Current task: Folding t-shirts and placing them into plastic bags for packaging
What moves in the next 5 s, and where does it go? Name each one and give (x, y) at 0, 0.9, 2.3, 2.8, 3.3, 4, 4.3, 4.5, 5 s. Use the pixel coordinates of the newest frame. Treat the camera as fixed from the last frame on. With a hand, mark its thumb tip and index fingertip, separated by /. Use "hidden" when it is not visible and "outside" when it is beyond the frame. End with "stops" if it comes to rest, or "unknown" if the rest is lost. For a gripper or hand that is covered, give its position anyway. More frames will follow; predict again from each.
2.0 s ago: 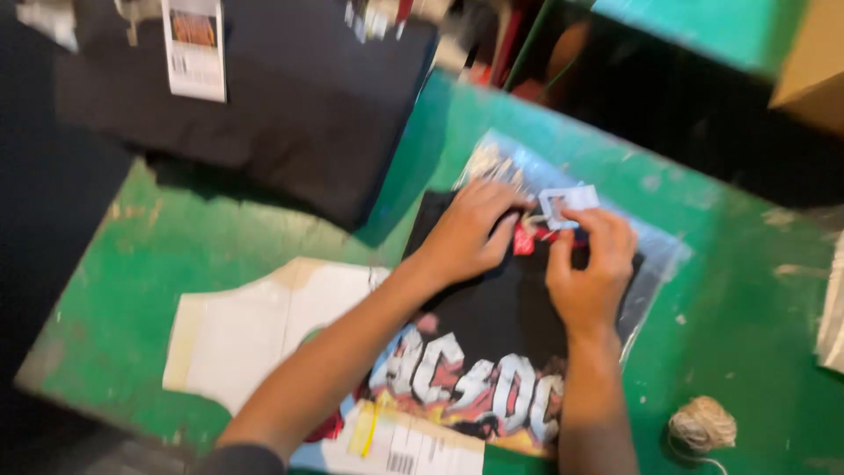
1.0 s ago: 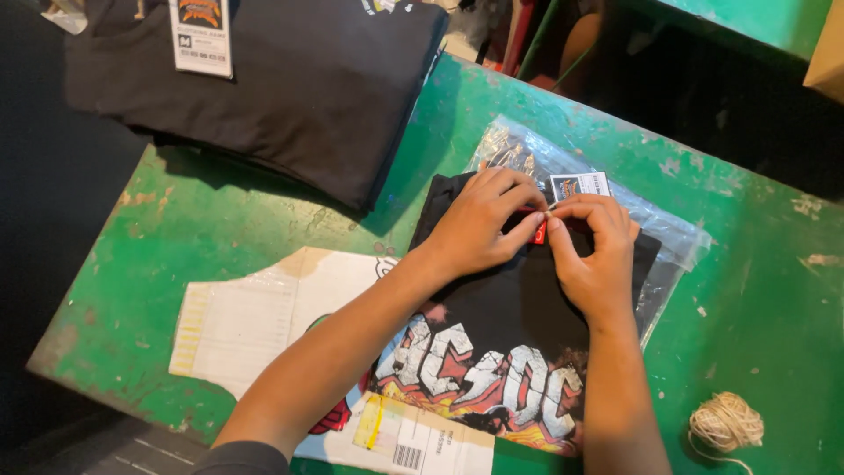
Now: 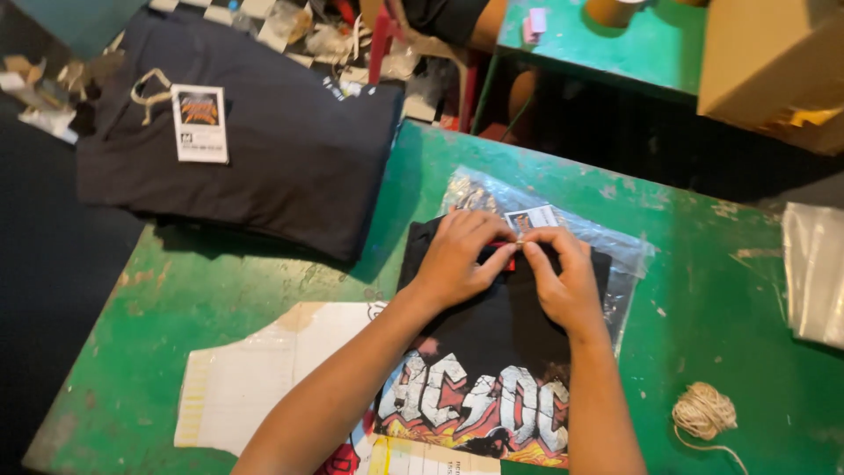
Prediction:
white hang tag with twine: (533, 222) (535, 222) (539, 225) (570, 275) (535, 307) (519, 310) stops
left hand: (512, 249)/(511, 238) (500, 239)/(498, 237) (514, 252)/(512, 217) (485, 245)/(507, 236) (525, 259)/(505, 236) (502, 275)/(526, 248) (507, 288)/(526, 245) stops
right hand: (527, 242)/(522, 241) (531, 244)/(529, 245) (534, 236)/(561, 206) (579, 275)/(593, 262) (546, 332)/(545, 310) (519, 327)/(519, 309) (525, 343)/(504, 323) (527, 349)/(510, 338) (578, 339)/(574, 329)

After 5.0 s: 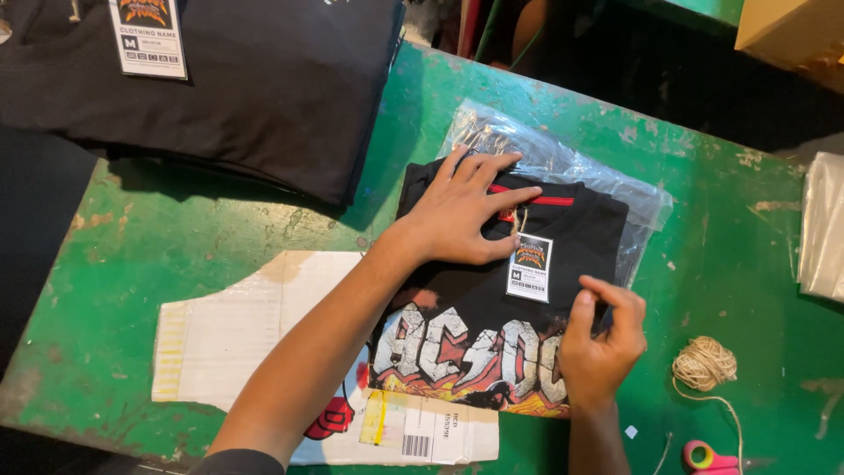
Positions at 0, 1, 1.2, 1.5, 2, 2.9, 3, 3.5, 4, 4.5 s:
black AC/DC t-shirt: (496, 286) (496, 286) (496, 286) (498, 287) (503, 292) (508, 291) (515, 292) (610, 297) (624, 304) (617, 304)
white hang tag with twine: (530, 267) (530, 267) (530, 267) (530, 267) (527, 257) (529, 258) (533, 258) (639, 269) (657, 278) (654, 276)
clear plastic bag: (538, 224) (538, 224) (538, 224) (538, 224) (538, 224) (538, 224) (538, 224) (544, 254) (544, 264) (534, 255)
left hand: (517, 241)/(540, 190) (517, 246)/(535, 192) (518, 245)/(533, 193) (514, 246)/(529, 182) (467, 200)/(437, 144) (437, 208)/(427, 179) (442, 207)/(435, 176) (485, 179)/(479, 143) (490, 203)/(491, 144) (547, 243)/(525, 223)
right hand: (590, 293)/(587, 282) (683, 271)/(667, 277) (664, 277)/(730, 260) (594, 279)/(614, 280) (566, 290)/(607, 286) (587, 294)/(620, 284) (593, 294)/(627, 283) (687, 306)/(726, 301) (702, 312)/(736, 306) (686, 304)/(724, 295)

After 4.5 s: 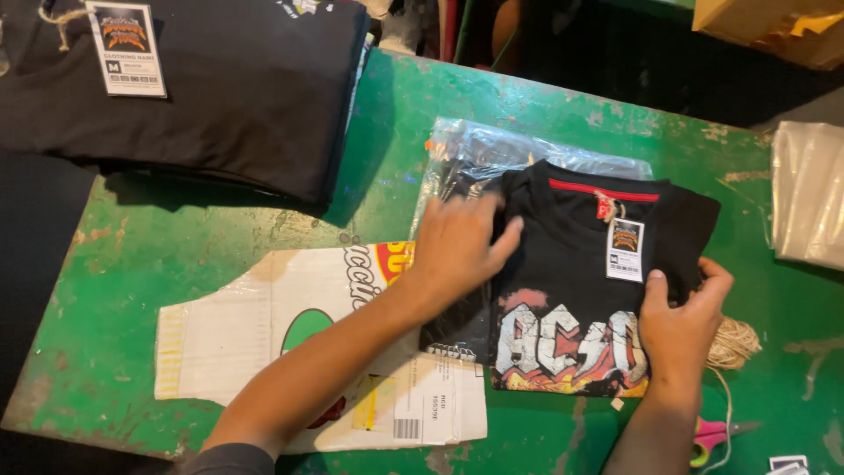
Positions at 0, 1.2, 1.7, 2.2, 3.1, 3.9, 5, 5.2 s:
black AC/DC t-shirt: (593, 280) (215, 56) (174, 67) (190, 81) stops
white hang tag with twine: (625, 249) (177, 9) outside (150, 4) stops
clear plastic bag: (521, 248) (521, 248) (521, 248) (532, 255) (528, 308) stops
black t-shirt with white face print: (485, 257) (485, 257) (485, 257) (524, 268) (522, 318) (526, 309) stops
left hand: (518, 224)/(498, 208) (156, 168)/(134, 153) (152, 165)/(161, 170) (473, 234)/(475, 208) (452, 234)/(452, 196) (456, 230)/(444, 186) (452, 214)/(454, 192) (451, 212)/(452, 203)
right hand: (661, 275)/(696, 264) outside (311, 23)/outside (533, 238)/(553, 204) (463, 226)/(467, 199) (473, 214)/(474, 212) (464, 218)/(466, 214) (459, 218)/(463, 215)

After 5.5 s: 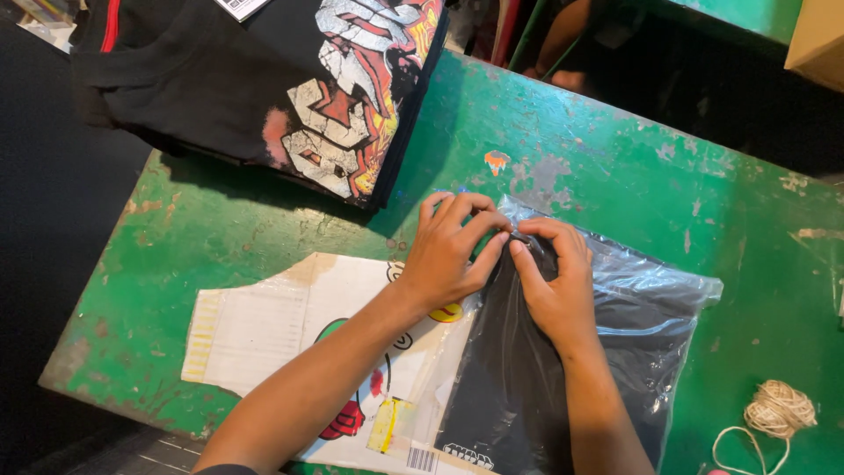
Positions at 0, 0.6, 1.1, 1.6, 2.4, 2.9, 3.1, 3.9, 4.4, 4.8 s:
clear plastic bag: (575, 346) (571, 351) (561, 347) (546, 348) (568, 352) (568, 354) (565, 355) (564, 358) (547, 346) (549, 352)
black t-shirt with white face print: (571, 354) (567, 359) (559, 355) (544, 360) (563, 361) (565, 363) (562, 363) (561, 363) (544, 352) (546, 358)
left hand: (504, 235)/(506, 227) (503, 255)/(507, 202) (488, 248)/(498, 192) (481, 244)/(493, 187) (507, 227)/(503, 218) (505, 212)/(497, 207) (505, 218)/(498, 208) (538, 320)/(569, 280) (542, 296)/(555, 250) (535, 291)/(560, 246)
right hand: (514, 244)/(520, 236) (514, 242)/(514, 242) (508, 226)/(508, 226) (576, 190)/(571, 185) (540, 245)/(555, 236) (534, 261)/(542, 239) (535, 254)/(546, 241) (589, 237)/(583, 233) (639, 254)/(645, 229) (575, 260)/(580, 254)

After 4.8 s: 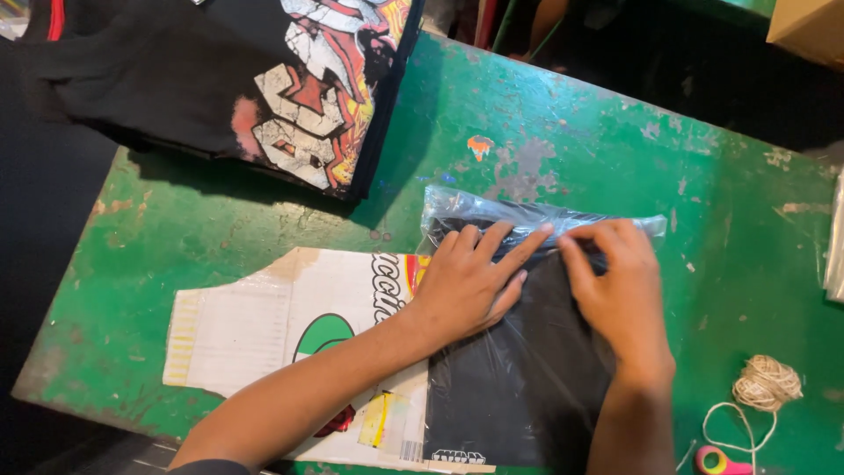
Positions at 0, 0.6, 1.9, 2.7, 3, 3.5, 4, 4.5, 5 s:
clear plastic bag: (538, 336) (536, 332) (534, 333) (530, 328) (530, 327) (532, 316) (549, 309) (624, 237) (560, 255)
black t-shirt with white face print: (535, 343) (534, 343) (534, 340) (530, 337) (527, 336) (529, 325) (546, 318) (626, 225) (563, 239)
left hand: (524, 276)/(547, 229) (518, 278)/(540, 236) (515, 284)/(534, 245) (513, 285)/(524, 231) (515, 260)/(523, 216) (478, 219)/(480, 181) (492, 207)/(475, 189) (507, 350)/(536, 321) (488, 384)/(533, 363)
right hand: (563, 243)/(568, 237) (566, 266)/(590, 239) (635, 271)/(644, 235) (732, 216)/(736, 215) (619, 244)/(610, 242) (591, 246)/(601, 208) (627, 226)/(629, 208) (685, 344)/(720, 337) (568, 397)/(584, 366)

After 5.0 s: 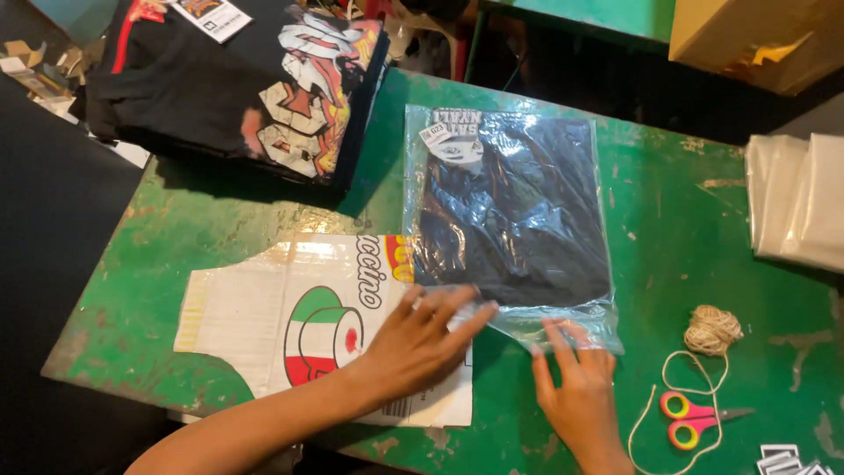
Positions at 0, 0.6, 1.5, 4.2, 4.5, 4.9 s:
clear plastic bag: (509, 222) (514, 237) (554, 257) (540, 254) (521, 262) (521, 262)
black t-shirt with white face print: (510, 208) (519, 217) (543, 248) hidden (617, 189) (503, 235)
left hand: (459, 338)/(491, 306) (517, 376)/(504, 363) (395, 252)/(403, 217) (491, 224)/(488, 181) (424, 138)/(442, 129) (453, 197)/(468, 186)
right hand: (536, 354)/(544, 321) (540, 331)/(547, 288) (609, 292)/(637, 279) unknown

